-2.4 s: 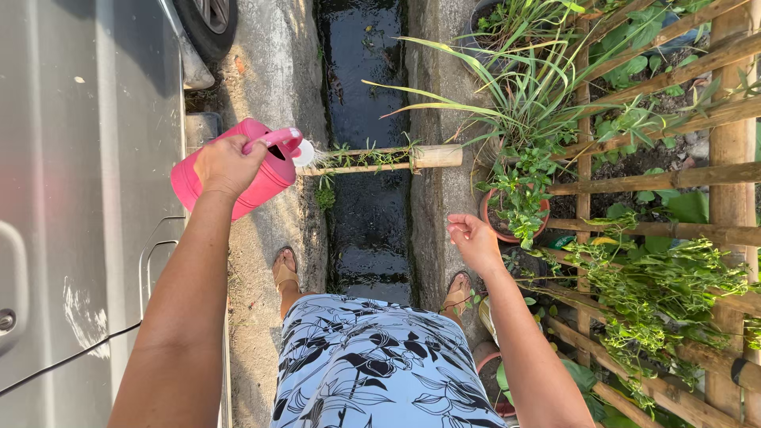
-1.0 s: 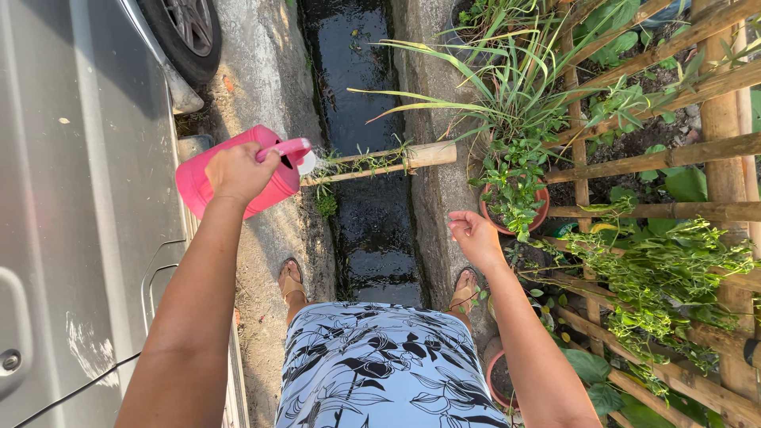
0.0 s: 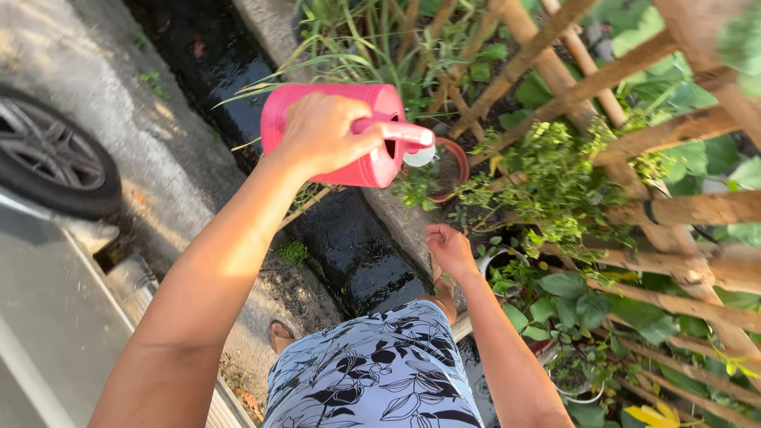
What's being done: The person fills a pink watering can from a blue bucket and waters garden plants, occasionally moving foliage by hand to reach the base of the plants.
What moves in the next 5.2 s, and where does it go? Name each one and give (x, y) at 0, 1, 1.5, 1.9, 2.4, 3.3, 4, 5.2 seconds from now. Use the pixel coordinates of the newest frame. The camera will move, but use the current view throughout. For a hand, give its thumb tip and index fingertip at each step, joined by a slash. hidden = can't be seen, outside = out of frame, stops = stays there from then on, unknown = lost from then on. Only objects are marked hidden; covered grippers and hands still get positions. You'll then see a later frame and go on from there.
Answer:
pink watering can: (335, 134) (434, 108) (445, 95) (451, 91) (444, 90) (452, 77) (311, 172) outside
left hand: (383, 132)/(356, 135) (501, 128)/(471, 118) (520, 114)/(487, 106) (523, 111)/(491, 104) (516, 118)/(484, 107) (536, 117)/(511, 98) (258, 146)/(260, 163) outside
right hand: (431, 242)/(428, 230) (461, 244)/(458, 232) (463, 242)/(462, 230) (469, 240)/(467, 228) (463, 238)/(462, 226) (459, 235)/(459, 223) (427, 278)/(429, 264) outside

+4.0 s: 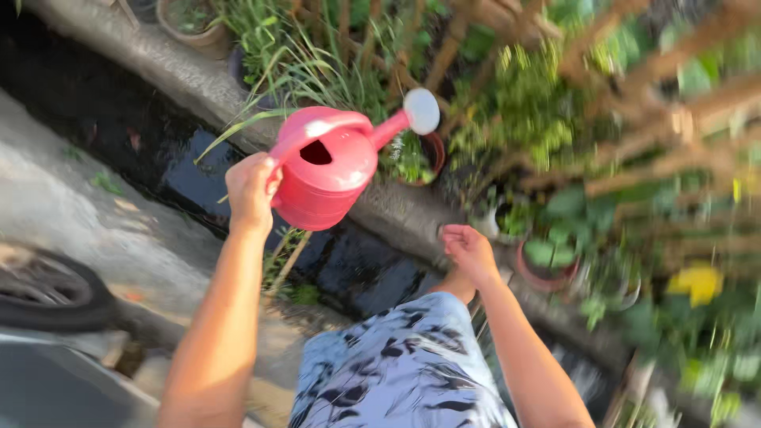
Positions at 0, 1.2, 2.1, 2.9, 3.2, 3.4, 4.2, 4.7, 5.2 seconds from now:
pink watering can: (323, 169) outside outside outside outside outside outside outside outside
left hand: (269, 161)/(274, 178) outside/(731, 410) outside outside outside outside outside outside outside
right hand: (451, 243)/(447, 230) outside outside outside outside outside outside outside outside

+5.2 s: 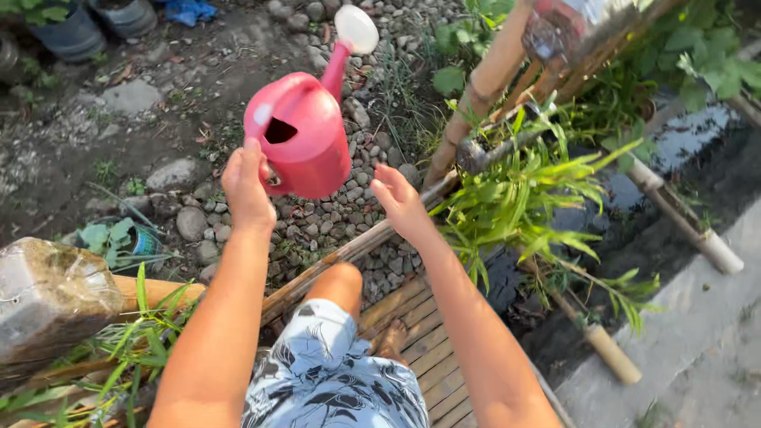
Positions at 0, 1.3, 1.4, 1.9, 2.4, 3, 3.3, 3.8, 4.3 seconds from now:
pink watering can: (301, 137) outside outside outside outside outside outside outside outside
left hand: (249, 143)/(258, 164) outside outside outside outside outside outside outside outside
right hand: (377, 187)/(379, 169) outside outside outside outside outside outside outside outside

